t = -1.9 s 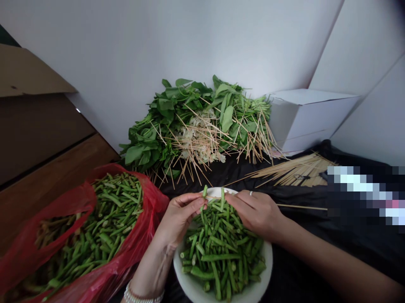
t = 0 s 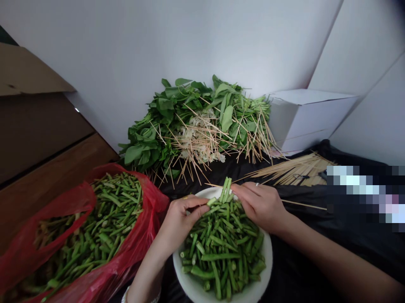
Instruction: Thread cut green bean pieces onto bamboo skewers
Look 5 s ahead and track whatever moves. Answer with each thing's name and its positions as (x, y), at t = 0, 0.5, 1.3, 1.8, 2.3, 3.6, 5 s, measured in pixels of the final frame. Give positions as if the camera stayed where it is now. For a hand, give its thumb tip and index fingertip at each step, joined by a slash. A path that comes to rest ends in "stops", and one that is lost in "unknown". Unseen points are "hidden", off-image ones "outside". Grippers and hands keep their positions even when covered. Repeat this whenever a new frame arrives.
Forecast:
green bean piece: (225, 189) (222, 194) (218, 202) (223, 193) (225, 191) (221, 198) (220, 203)
green bean piece: (211, 202) (199, 191) (209, 197) (219, 192) (220, 190) (216, 197) (215, 202)
left hand: (211, 207)/(214, 201) (201, 197)/(200, 192) (212, 205)/(209, 201) (208, 208)/(212, 206) (205, 202)/(208, 199) (205, 196)/(206, 192) (209, 203)/(211, 202)
right hand: (241, 194)/(230, 190) (240, 198)/(228, 193) (236, 205)/(225, 200) (240, 197)/(230, 193) (240, 196)/(230, 190) (240, 201)/(228, 197) (237, 205)/(226, 203)

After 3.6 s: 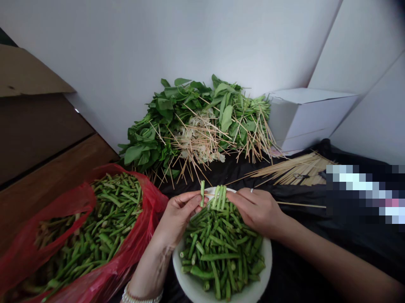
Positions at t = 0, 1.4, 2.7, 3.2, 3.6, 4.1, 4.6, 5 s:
green bean piece: (202, 194) (205, 199) (215, 189) (216, 188) (214, 193) (212, 196) (210, 202) (215, 189)
green bean piece: hidden hidden hidden (202, 188) (198, 186) (203, 191) (207, 198) (212, 188)
left hand: (204, 197)/(205, 193) (208, 203)/(211, 202) (203, 214)/(207, 213) (203, 197)/(201, 194) (200, 195)/(197, 190) (204, 200)/(201, 194) (210, 206)/(206, 201) (208, 208)/(214, 206)

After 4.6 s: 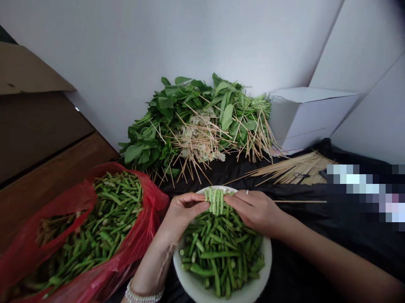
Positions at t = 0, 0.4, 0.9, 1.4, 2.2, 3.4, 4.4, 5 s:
green bean piece: (218, 202) (223, 191) (225, 189) (222, 194) (220, 195) (225, 188) (223, 193) (222, 194)
green bean piece: (215, 201) (220, 190) (221, 188) (218, 193) (217, 194) (221, 187) (219, 192) (218, 193)
green bean piece: (211, 200) (216, 188) (217, 186) (214, 190) (213, 193) (218, 185) (215, 189) (214, 192)
green bean piece: (207, 196) (212, 186) (213, 183) (210, 189) (210, 192) (214, 184) (212, 188) (211, 191)
green bean piece: hidden hidden hidden (198, 191) (201, 193) (210, 185) (208, 190) (207, 192)
left hand: (210, 205)/(206, 199) (208, 206)/(214, 205) (205, 204)/(211, 201) (199, 192)/(200, 185) (204, 195)/(201, 187) (200, 209)/(206, 210) (195, 190)/(194, 185) (200, 193)/(199, 189)
right hand: (236, 205)/(225, 201) (240, 195)/(230, 192) (242, 195)/(230, 189) (240, 196)/(229, 192) (238, 198)/(228, 194) (243, 191)/(231, 188) (243, 195)/(229, 192) (241, 196)/(229, 194)

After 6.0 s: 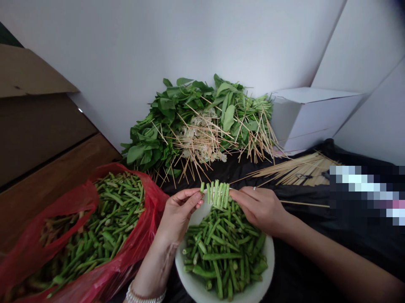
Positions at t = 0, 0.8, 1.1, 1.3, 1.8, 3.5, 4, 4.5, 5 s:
bamboo skewer: (266, 200) (262, 201) (223, 178) (216, 173) (300, 115) hidden hidden hidden hidden
bamboo skewer: hidden hidden hidden hidden hidden hidden hidden (276, 166) (267, 172)
green bean piece: (223, 195) (221, 199) (196, 184) (189, 180) hidden hidden hidden hidden hidden
green bean piece: (220, 195) (217, 199) (192, 185) (185, 181) hidden hidden hidden hidden hidden
green bean piece: (216, 193) (213, 196) (187, 181) (181, 177) hidden hidden hidden hidden hidden
green bean piece: (212, 192) (209, 195) (183, 181) (176, 177) hidden hidden hidden hidden hidden
green bean piece: (208, 194) (205, 196) (179, 184) (172, 180) hidden hidden hidden hidden hidden
green bean piece: (202, 189) (202, 196) (176, 186) (168, 182) hidden hidden hidden hidden hidden
left hand: (203, 195)/(200, 191) (212, 204)/(211, 196) (188, 188)/(186, 185) (182, 187)/(177, 184) (214, 203)/(213, 194) (211, 204)/(214, 197) (210, 203)/(213, 197) (209, 201)/(211, 196) (209, 203)/(213, 200)
right hand: (243, 198)/(230, 195) (239, 203)/(227, 198) (251, 177)/(240, 171) (257, 169)/(251, 168) (280, 146)/(276, 151) unknown

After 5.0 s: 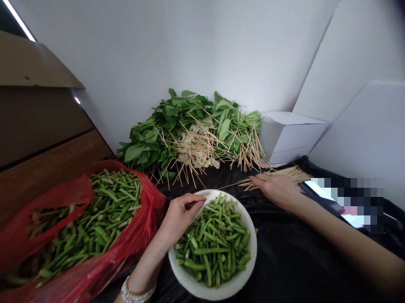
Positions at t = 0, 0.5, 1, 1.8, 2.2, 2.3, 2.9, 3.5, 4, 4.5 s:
bamboo skewer: (254, 179) (248, 181) (243, 190) (246, 191) (247, 194) (248, 195) (248, 198) (241, 207) (245, 197) (246, 195)
green bean piece: hidden hidden hidden (203, 195) (199, 189) (198, 189) (198, 190) (213, 201) (217, 193) (221, 189)
left hand: (203, 203)/(207, 201) (206, 215)/(218, 210) (208, 212)/(218, 210) (206, 201)/(207, 199) (201, 196)/(198, 192) (200, 196)/(198, 191) (201, 197)/(196, 192) (213, 210)/(211, 204) (206, 214)/(215, 209) (202, 195)/(203, 193)
right hand: (261, 184)/(252, 181) (256, 185)/(246, 179) (227, 192)/(221, 182) (234, 193)/(227, 188) (234, 197)/(224, 191) (234, 197)/(224, 191) (234, 200)/(222, 194) (226, 210)/(218, 201) (232, 198)/(222, 192) (236, 196)/(226, 190)

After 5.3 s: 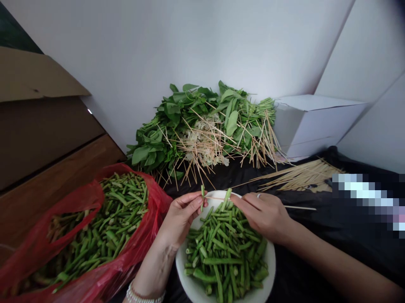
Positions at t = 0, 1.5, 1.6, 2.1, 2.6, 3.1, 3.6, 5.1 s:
green bean piece: (202, 198) (220, 196) (220, 195) (220, 195) (220, 197) (219, 198) (219, 201) (221, 199)
green bean piece: hidden hidden hidden hidden (204, 199) (204, 198) (205, 199) (218, 200)
left hand: (206, 199)/(205, 193) (209, 217)/(208, 219) (209, 215)/(210, 220) (212, 215)/(220, 214) (207, 199)/(205, 190) (205, 200)/(202, 192) (208, 203)/(204, 196) (205, 199)/(202, 192)

